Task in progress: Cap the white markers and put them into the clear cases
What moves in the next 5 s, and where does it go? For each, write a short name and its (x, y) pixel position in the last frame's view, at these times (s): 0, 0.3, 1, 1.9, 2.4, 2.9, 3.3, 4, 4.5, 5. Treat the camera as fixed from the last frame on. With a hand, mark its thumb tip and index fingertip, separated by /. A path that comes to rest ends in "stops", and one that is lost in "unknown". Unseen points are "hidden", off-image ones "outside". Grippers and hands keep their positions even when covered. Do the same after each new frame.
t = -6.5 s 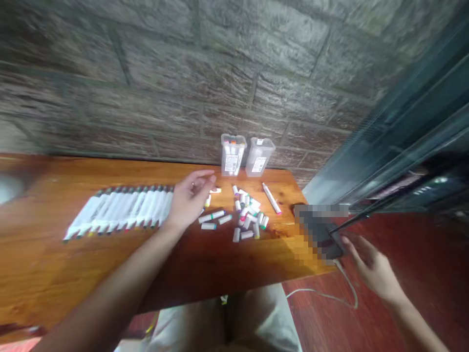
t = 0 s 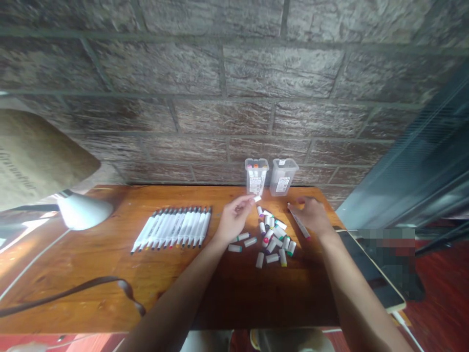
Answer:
white marker with pink ends: (298, 221) (299, 221) (274, 223) (273, 220) (264, 215) (262, 211) (262, 211) (264, 214) (266, 217) (289, 219)
white cap with pink tip: (257, 198) (254, 197) (249, 196) (244, 196) (250, 200) (248, 198) (250, 202) (251, 203) (257, 205) (305, 199)
left hand: (255, 203)/(257, 197) (251, 200)/(252, 194) (244, 196)/(245, 192) (240, 193)/(242, 191) (246, 198)/(247, 191) (249, 201)/(247, 188) (249, 202)/(248, 192) (249, 202)/(249, 191) (254, 205)/(257, 196) (273, 227)/(276, 220)
right hand: (288, 204)/(291, 202) (292, 215)/(294, 219) (267, 213)/(263, 213) (267, 210)/(260, 214) (263, 214)/(256, 209) (260, 215)/(254, 207) (259, 216)/(252, 212) (259, 217)/(251, 213) (259, 218)/(253, 208) (322, 189)/(301, 216)

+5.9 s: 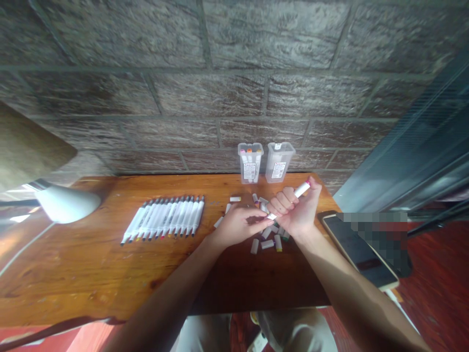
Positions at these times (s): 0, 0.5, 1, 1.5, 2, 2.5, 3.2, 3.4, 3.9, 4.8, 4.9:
white marker with pink ends: (287, 202) (257, 184) (252, 180) (251, 181) (255, 180) (257, 183) (261, 187) (262, 187) (263, 189) (263, 183) (266, 180)
white cap with pink tip: (303, 189) (280, 178) (275, 179) (271, 181) (280, 177) (280, 178) (284, 179) (286, 178) (281, 186) (286, 170) (291, 168)
left hand: (271, 223)/(270, 222) (242, 190)/(241, 183) (237, 185)/(233, 179) (237, 185)/(233, 180) (237, 185)/(236, 180) (244, 189)/(243, 184) (249, 197)/(250, 188) (250, 197)/(251, 190) (252, 199)/(253, 190) (247, 195)/(248, 189) (247, 195)/(248, 189)
right hand: (310, 175)/(299, 205) (289, 172)/(283, 176) (279, 179)/(280, 175) (276, 182)/(277, 176) (286, 180)/(290, 169) (277, 184)/(280, 170) (278, 183)/(282, 173) (274, 185)/(278, 176) (264, 194)/(269, 185) (278, 179)/(280, 176) (282, 177)/(284, 174)

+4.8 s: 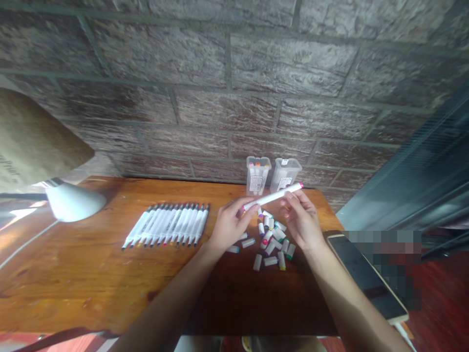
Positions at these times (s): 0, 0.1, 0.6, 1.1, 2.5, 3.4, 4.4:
white marker with pink ends: (272, 198) (276, 194) (275, 196) (272, 195) (268, 200) (270, 197) (261, 196)
white cap with pink tip: (296, 187) (300, 186) (298, 188) (293, 190) (289, 197) (289, 195) (279, 198)
left hand: (256, 208)/(257, 202) (256, 208)/(256, 201) (255, 208)/(256, 202) (246, 199)/(247, 212) (242, 194)/(242, 223) (246, 196)/(247, 205) (234, 187)/(236, 197)
right hand: (288, 195)/(289, 192) (291, 193)/(293, 190) (291, 192)/(293, 188) (291, 192)/(291, 191) (295, 191)/(292, 195) (298, 190)/(294, 196) (284, 197)/(283, 199)

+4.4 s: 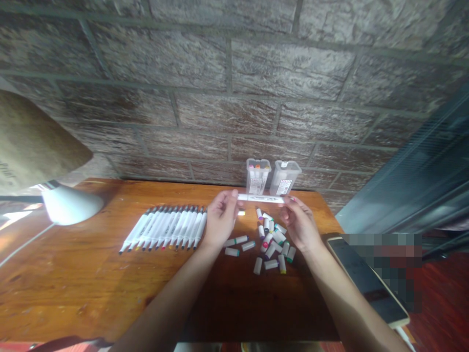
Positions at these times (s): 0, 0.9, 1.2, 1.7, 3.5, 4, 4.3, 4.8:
white marker with pink ends: (261, 198) (280, 148) (269, 149) (259, 166) (255, 172) stops
white cap with pink tip: (279, 200) (298, 131) (275, 133) (261, 159) (255, 168) stops
right hand: (284, 199)/(283, 201) (273, 152)/(277, 149) (266, 151)/(273, 131) (259, 162)/(257, 158) unknown

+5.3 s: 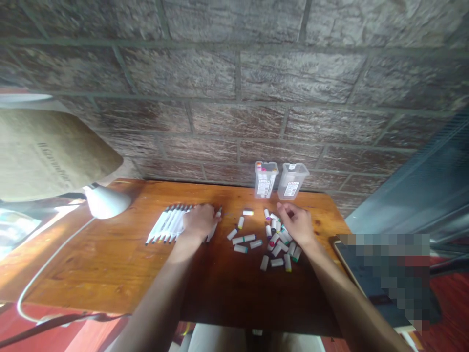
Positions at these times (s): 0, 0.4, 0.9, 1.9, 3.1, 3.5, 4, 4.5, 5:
uncapped white marker with gray ends: (214, 224) (226, 216) (241, 207) (248, 212) (247, 212) (246, 210) (244, 205) (242, 204) (240, 203)
white cap with purple tip: hidden hidden hidden (270, 238) (269, 217) (264, 228) (264, 235) (260, 240) (256, 245)
left hand: (219, 217)/(214, 219) (231, 211)/(226, 216) (241, 201)/(242, 205) (248, 210)/(250, 208) (250, 213)/(252, 199) (250, 211)/(247, 199) (247, 207)/(244, 198) (244, 203)/(241, 196) (243, 200)/(240, 196)
right hand: (279, 205)/(280, 216) (279, 205)/(278, 216) (270, 227)/(269, 225) (268, 232)/(268, 231) (274, 214)/(270, 216) (267, 227)/(265, 222) (262, 232)/(256, 229) (263, 239)/(261, 237) (260, 249)/(254, 246)

